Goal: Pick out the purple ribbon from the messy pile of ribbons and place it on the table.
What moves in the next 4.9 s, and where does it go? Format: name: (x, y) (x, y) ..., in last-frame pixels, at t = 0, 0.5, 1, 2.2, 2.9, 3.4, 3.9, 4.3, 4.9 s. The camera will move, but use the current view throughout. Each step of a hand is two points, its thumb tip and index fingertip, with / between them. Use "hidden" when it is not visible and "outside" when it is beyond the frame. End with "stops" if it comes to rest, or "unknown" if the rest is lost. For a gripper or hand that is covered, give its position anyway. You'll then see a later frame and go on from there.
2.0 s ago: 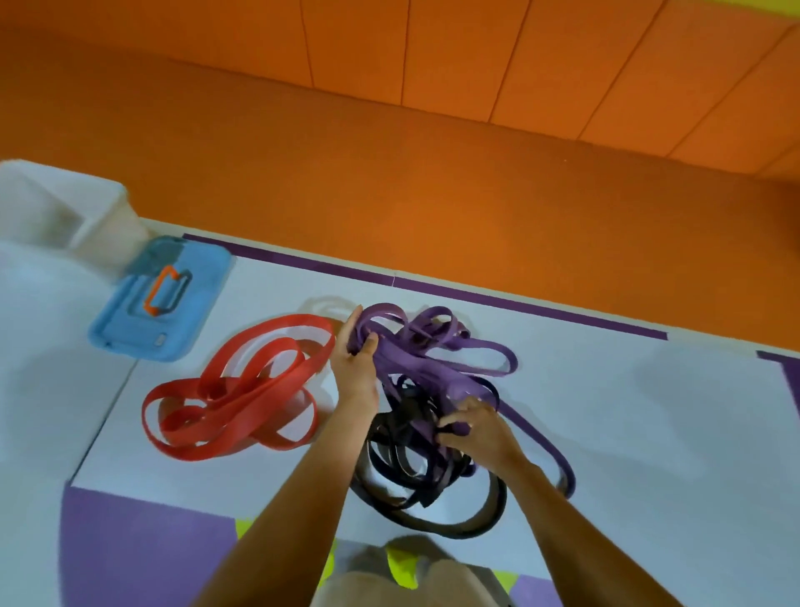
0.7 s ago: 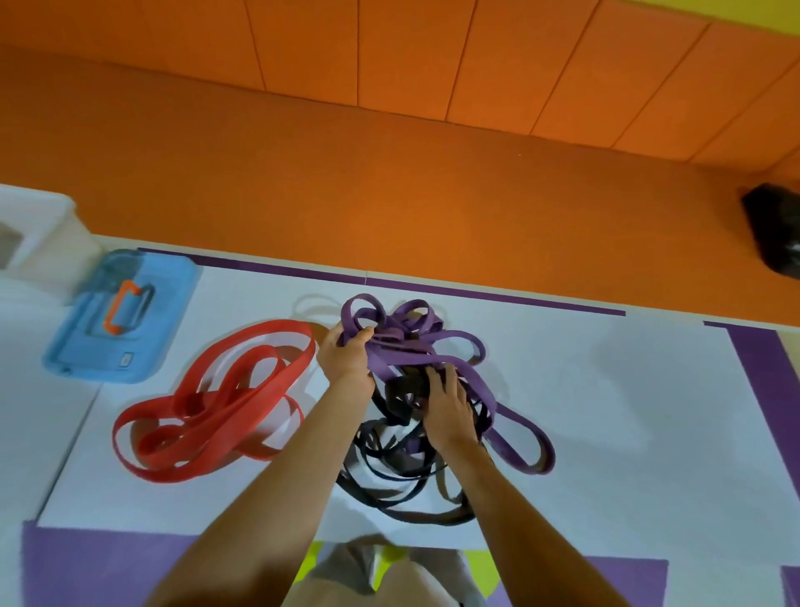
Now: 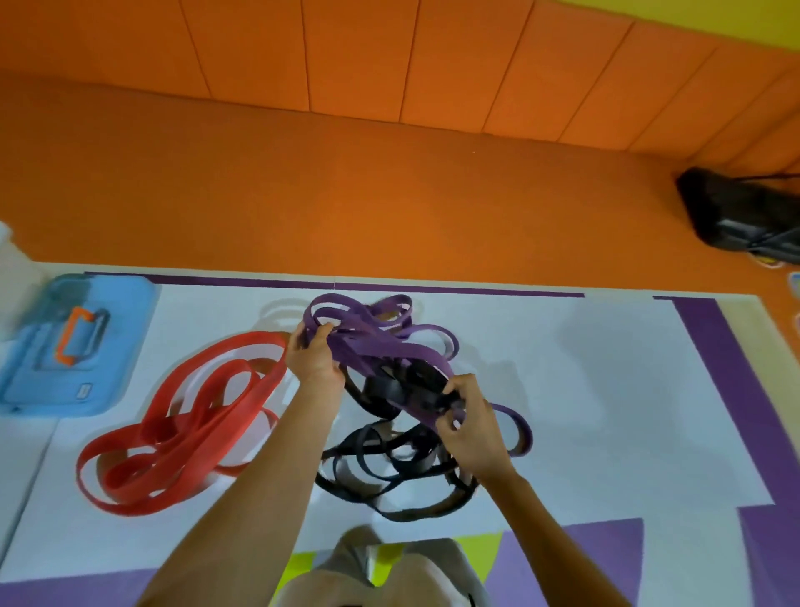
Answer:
purple ribbon: (372, 340) (372, 343) (378, 346) (403, 351) (375, 350) (399, 348) (391, 344) (392, 348) (387, 352)
bunch of black ribbons: (402, 438) (430, 415) (426, 427) (453, 432) (440, 448) (459, 436) (449, 428) (442, 428) (456, 442)
left hand: (334, 326)/(314, 319) (324, 327)/(302, 315) (342, 326)/(318, 312) (343, 331)/(323, 315) (349, 327)/(328, 318) (354, 314)/(336, 307) (350, 328)/(329, 315) (361, 333)/(344, 318) (348, 314)/(330, 303)
right hand: (444, 416)/(444, 390) (543, 367)/(552, 337) (518, 401)/(504, 382) (526, 383)/(510, 354) (452, 432)/(476, 428) (506, 335)/(531, 363) (500, 422)/(518, 417) (483, 379)/(473, 369) (537, 451)/(517, 433)

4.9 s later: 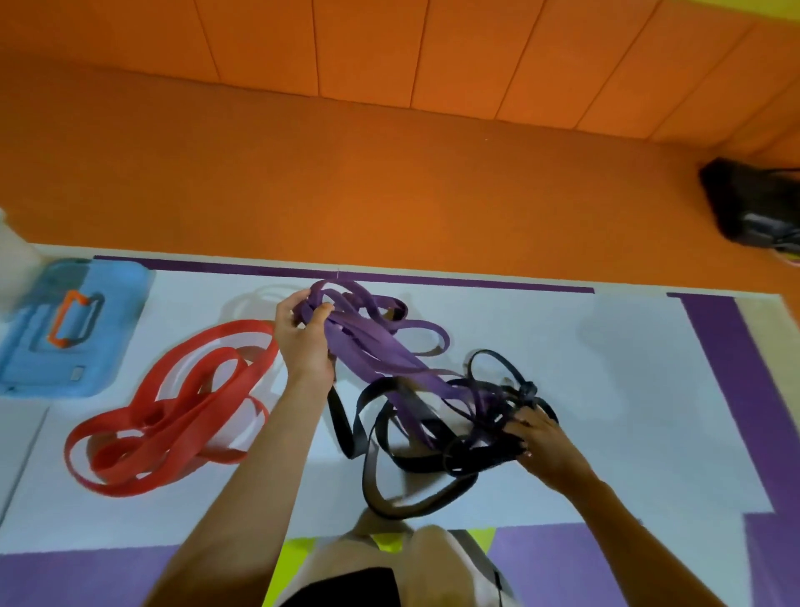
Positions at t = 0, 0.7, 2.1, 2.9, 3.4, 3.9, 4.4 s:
purple ribbon: (369, 344) (401, 349) (375, 341) (387, 346) (442, 351) (427, 349) (406, 345)
left hand: (330, 305)/(311, 293) (377, 319)/(357, 308) (356, 317)/(337, 305) (368, 311)/(349, 306) (438, 365)/(458, 326) (404, 343)/(412, 319) (375, 347)/(373, 325)
right hand: (523, 449)/(503, 430) (467, 411)/(443, 403) (444, 388)/(455, 377) (473, 379)/(487, 389) (462, 363)/(470, 364) (486, 340)/(479, 345) (480, 412)/(477, 407)

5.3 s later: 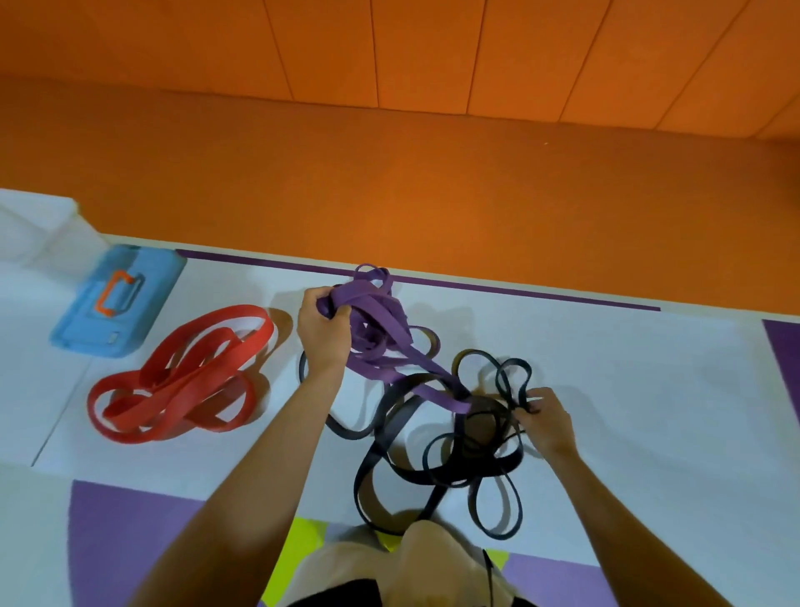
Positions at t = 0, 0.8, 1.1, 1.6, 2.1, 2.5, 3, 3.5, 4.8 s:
purple ribbon: (379, 325) (349, 314) (350, 314) (328, 322) (331, 319) (340, 319) (359, 317) (354, 322) (345, 332)
bunch of black ribbons: (452, 444) (444, 445) (438, 420) (434, 434) (440, 431) (463, 427) (458, 432) (451, 432) (441, 441)
left hand: (346, 306)/(336, 291) (328, 297)/(321, 281) (332, 301)/(328, 279) (313, 310)/(313, 289) (317, 307)/(305, 297) (310, 313)/(295, 312) (356, 334)/(334, 312) (341, 369)/(325, 333) (371, 396)/(370, 395)
right hand: (516, 413)/(524, 405) (464, 398)/(466, 386) (441, 335)/(446, 319) (467, 375)/(470, 367) (409, 414)/(401, 399) (414, 417)/(444, 369) (435, 412)/(450, 370) (423, 418)/(445, 390) (400, 436)/(418, 423)

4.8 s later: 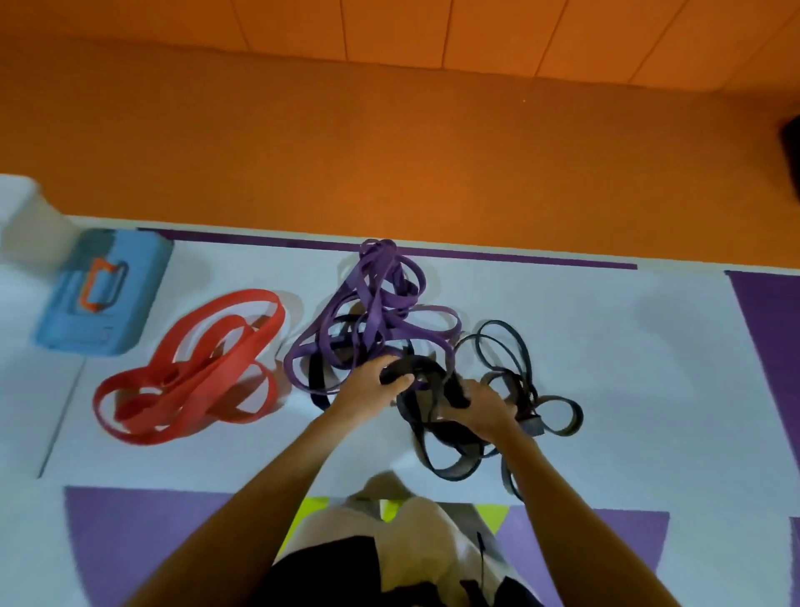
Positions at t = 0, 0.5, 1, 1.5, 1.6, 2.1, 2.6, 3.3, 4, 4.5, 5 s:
purple ribbon: (375, 313) (385, 306) (388, 309) (381, 312) (382, 313) (372, 314) (368, 327) (368, 323) (370, 327) (366, 326) (369, 313)
bunch of black ribbons: (465, 411) (471, 412) (472, 404) (477, 403) (488, 397) (488, 397) (488, 397) (488, 397) (488, 397) (488, 397) (507, 395)
left hand: (408, 376)/(406, 375) (397, 362)/(412, 347) (415, 404)/(419, 364) (394, 365)/(397, 361) (397, 374)/(400, 355) (370, 401)/(381, 376) (343, 433)/(335, 396) (308, 367)/(311, 350) (317, 400)/(306, 363) (292, 398)/(270, 355) (281, 382)/(293, 363)
right hand: (436, 412)/(450, 396) (477, 370)/(480, 382) (484, 356)/(487, 356) (485, 356)/(487, 355) (463, 371)/(461, 366) (438, 395)/(443, 386) (476, 381)/(480, 398) (473, 379)/(475, 367) (479, 390)/(479, 376) (474, 385)/(484, 367) (304, 375)/(298, 337)

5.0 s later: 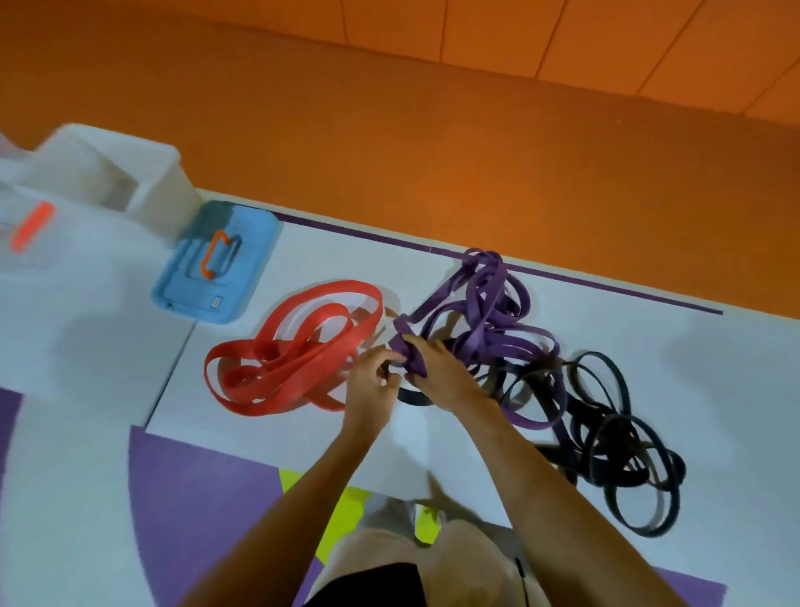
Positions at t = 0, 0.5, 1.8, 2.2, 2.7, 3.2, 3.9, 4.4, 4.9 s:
purple ribbon: (480, 325) (482, 325) (482, 346) (477, 359) (450, 361) (442, 359) (463, 362) (440, 371) (461, 389)
bunch of black ribbons: (594, 432) (596, 438) (549, 428) (558, 431) (564, 435) (548, 434) (540, 424) (564, 423) (580, 435)
left hand: (386, 380)/(401, 364) (414, 355)/(413, 324) (471, 368)/(462, 348) (476, 393)/(447, 384) (526, 349)/(476, 318) (514, 345)/(479, 316) (452, 366)/(461, 345) (422, 374)/(437, 340) (488, 329)/(464, 338)
right hand: (406, 376)/(402, 337) (459, 373)/(458, 353) (550, 289)/(544, 284) (559, 261)/(558, 264) (567, 278)/(559, 280) (572, 293)/(563, 297) (525, 282)/(522, 274) (570, 277)/(578, 261) (604, 289)/(602, 270)

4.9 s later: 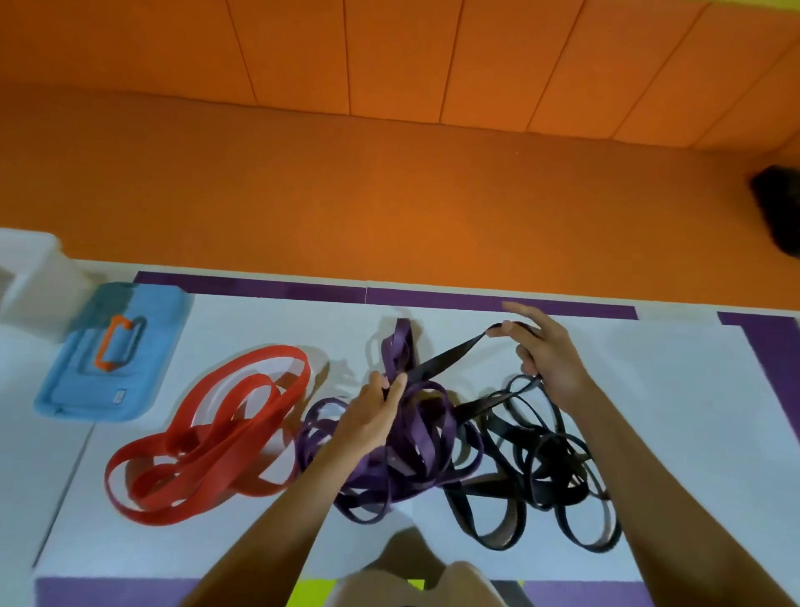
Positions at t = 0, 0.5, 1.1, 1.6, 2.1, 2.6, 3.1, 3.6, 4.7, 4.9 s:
purple ribbon: (400, 441) (410, 440) (410, 440) (414, 444) (415, 445) (413, 439) (393, 450) (369, 425) (394, 420) (391, 410)
bunch of black ribbons: (528, 457) (537, 443) (536, 440) (532, 443) (538, 446) (532, 451) (527, 462) (529, 460) (548, 454) (543, 452)
left hand: (411, 378)/(392, 389) (419, 389)/(422, 371) (446, 360)/(415, 357) (454, 371)/(434, 362) (455, 405)/(431, 375) (420, 419)/(426, 382) (377, 405)/(361, 349) (433, 444)/(416, 408) (428, 416)/(418, 386) (454, 428)/(421, 397)
right hand: (507, 323)/(502, 305) (516, 315)/(507, 298) (491, 327)/(503, 291) (490, 349)/(507, 314) (506, 361)/(509, 330) (532, 362)/(560, 324) (577, 370)/(598, 336) (553, 379)/(559, 352) (578, 346)/(589, 319) (563, 375)/(570, 347)

